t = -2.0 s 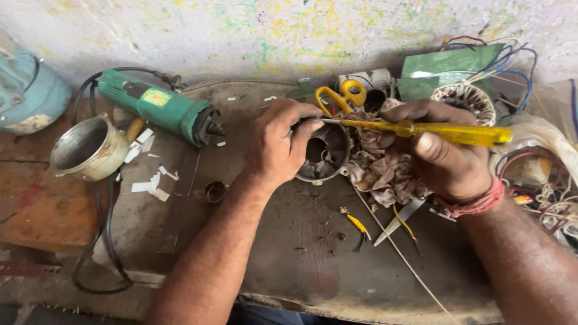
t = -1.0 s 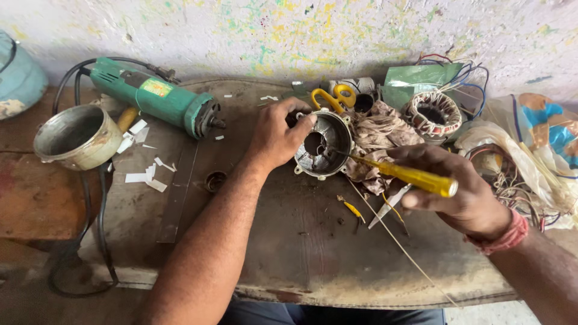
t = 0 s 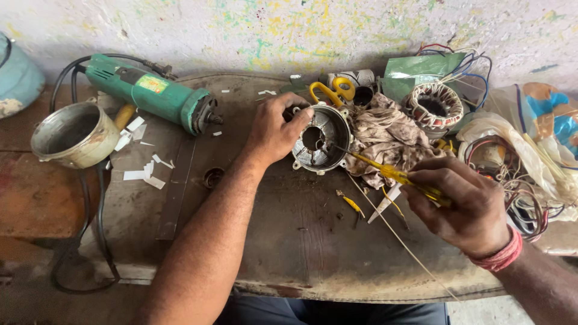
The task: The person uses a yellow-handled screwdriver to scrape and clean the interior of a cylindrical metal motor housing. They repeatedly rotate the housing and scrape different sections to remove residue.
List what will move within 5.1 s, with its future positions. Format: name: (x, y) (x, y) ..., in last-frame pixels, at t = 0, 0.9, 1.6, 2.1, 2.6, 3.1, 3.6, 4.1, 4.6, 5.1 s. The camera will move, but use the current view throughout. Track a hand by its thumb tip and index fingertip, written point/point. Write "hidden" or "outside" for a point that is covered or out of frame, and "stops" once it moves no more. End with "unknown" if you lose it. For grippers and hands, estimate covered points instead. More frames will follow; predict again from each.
yellow-handled screwdriver: (388, 172) (389, 163) (391, 163) (390, 164) (391, 159) (391, 161) (390, 170) (362, 79) (338, 92) (336, 96)
left hand: (310, 112)/(305, 107) (311, 111)/(314, 110) (310, 113)/(317, 110) (310, 111)/(315, 109) (311, 112)/(317, 110) (310, 113)/(315, 109) (309, 112)/(305, 106) (317, 153)/(318, 137) (318, 149)/(317, 141) (321, 151)/(312, 139)
right hand: (406, 190)/(414, 177) (409, 184)/(401, 170) (410, 180)/(401, 163) (406, 180)/(399, 168) (408, 178)/(401, 163) (414, 175)/(405, 167) (408, 187)/(401, 166) (372, 106)/(359, 98) (348, 115)/(340, 103) (344, 121)/(338, 109)

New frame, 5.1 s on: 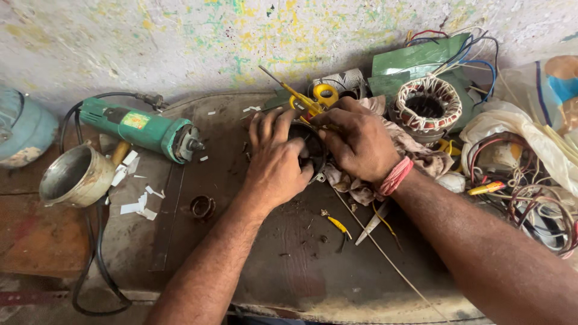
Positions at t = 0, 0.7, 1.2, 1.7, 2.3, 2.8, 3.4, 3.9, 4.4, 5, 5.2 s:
yellow-handled screwdriver: (313, 107) (315, 110) (319, 107) (344, 88) (342, 94) (325, 99) (319, 122) (332, 118) (328, 128) (353, 87) (362, 137)
round metal motor housing with lugs: (309, 150) (309, 150) (297, 157) stops
left hand: (309, 166)/(298, 154) (309, 167)/(302, 156) (240, 115)/(235, 114) (136, 113)/(122, 114) (219, 113)/(208, 120) (226, 118)/(213, 104) (260, 123)/(259, 100) (261, 128)/(254, 125) (242, 116)/(243, 123) (277, 134)/(266, 127) (287, 134)/(285, 119)
right hand: (325, 135)/(318, 122) (320, 145)/(317, 125) (325, 132)/(320, 123) (349, 119)/(350, 104) (349, 120)/(350, 106) (353, 125)/(348, 108) (351, 135)/(349, 123) (365, 125)/(365, 116) (357, 142)/(352, 124) (372, 101)/(371, 88) (386, 154)/(381, 141)

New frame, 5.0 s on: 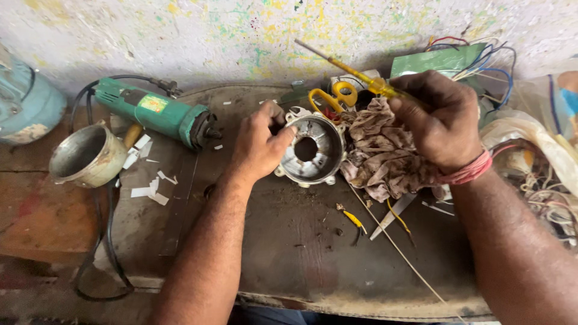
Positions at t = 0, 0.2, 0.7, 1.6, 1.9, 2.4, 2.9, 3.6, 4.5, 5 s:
yellow-handled screwdriver: (377, 86) (383, 132) (395, 179) (401, 167) (396, 176) (388, 175) (385, 170) (380, 173) (384, 165) (381, 171)
left hand: (293, 128)/(282, 122) (306, 127)/(303, 114) (316, 132)/(326, 121) (314, 132)/(323, 120) (310, 125)/(323, 119) (301, 119)/(304, 110) (303, 121)/(298, 110) (301, 121)/(306, 110) (310, 125)/(323, 120) (311, 125)/(324, 120)
right hand: (394, 100)/(393, 88) (405, 149)/(401, 137) (417, 201)/(407, 186) (415, 183)/(412, 170) (415, 204)/(406, 188) (361, 181)/(368, 160) (363, 168)/(368, 160) (354, 169)/(358, 160) (355, 167)/(352, 157) (353, 165)/(352, 158)

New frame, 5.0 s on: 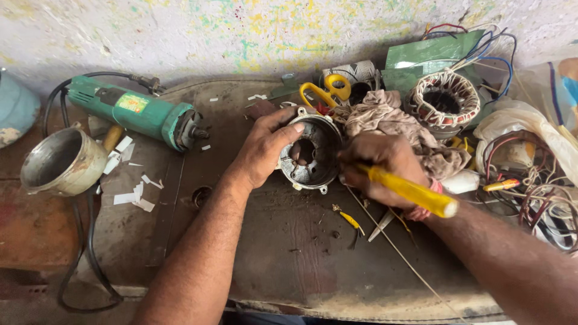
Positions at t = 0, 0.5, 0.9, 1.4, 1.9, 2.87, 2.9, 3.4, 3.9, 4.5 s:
yellow-handled screwdriver: (376, 174) (378, 174) (377, 169) (376, 170) (381, 153) (378, 160) (382, 155) (371, 172) (377, 170) (371, 180)

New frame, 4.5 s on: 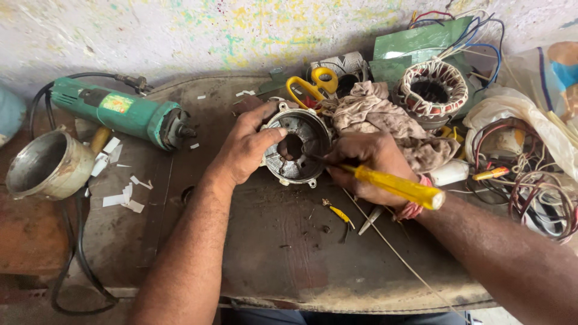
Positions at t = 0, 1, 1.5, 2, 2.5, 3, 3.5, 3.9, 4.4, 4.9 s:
yellow-handled screwdriver: (363, 173) (369, 153) (365, 136) (366, 142) (369, 127) (358, 135) (395, 122) (373, 150) (373, 156) (377, 158)
left hand: (283, 132)/(298, 112) (285, 133)/(298, 114) (286, 133)/(301, 111) (286, 133)/(301, 113) (289, 134)/(302, 110) (288, 135)/(304, 109) (280, 115)/(305, 105) (285, 118)/(306, 109) (289, 119)/(307, 112) (285, 115)/(304, 111)
right hand: (337, 162)/(337, 158) (334, 160)/(334, 154) (331, 151)/(334, 145) (334, 155)/(338, 152) (332, 150)/(336, 146) (328, 152)/(337, 151) (343, 145)/(349, 149) (336, 154)/(340, 150) (335, 162)/(343, 159) (333, 159)/(339, 158)

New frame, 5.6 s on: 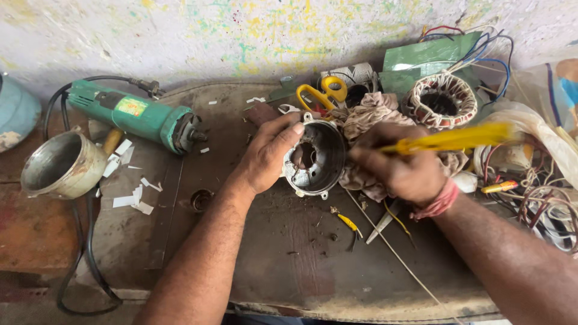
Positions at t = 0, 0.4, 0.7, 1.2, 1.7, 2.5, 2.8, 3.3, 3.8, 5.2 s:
yellow-handled screwdriver: (406, 146) (462, 134) (448, 131) (438, 144) (390, 175) (382, 177) (387, 167) (387, 166) (383, 168) (380, 173)
round metal motor housing with lugs: (314, 157) (312, 135) (316, 132) (295, 127) (314, 152) stops
left hand: (300, 127)/(319, 122) (309, 142)/(305, 99) (327, 156)/(321, 105) (260, 97)/(281, 97) (308, 125)/(316, 115) (304, 119)/(314, 114) (303, 120)/(313, 117) (303, 123)/(312, 119) stops
right hand: (359, 155)/(362, 155) (408, 121)/(401, 126) (398, 117)/(393, 120) (388, 131)/(385, 123) (378, 162)/(385, 157) (349, 170)/(360, 168) (350, 163)/(357, 162) (348, 164)/(357, 165) (346, 169)/(351, 167) (349, 177)/(355, 172)

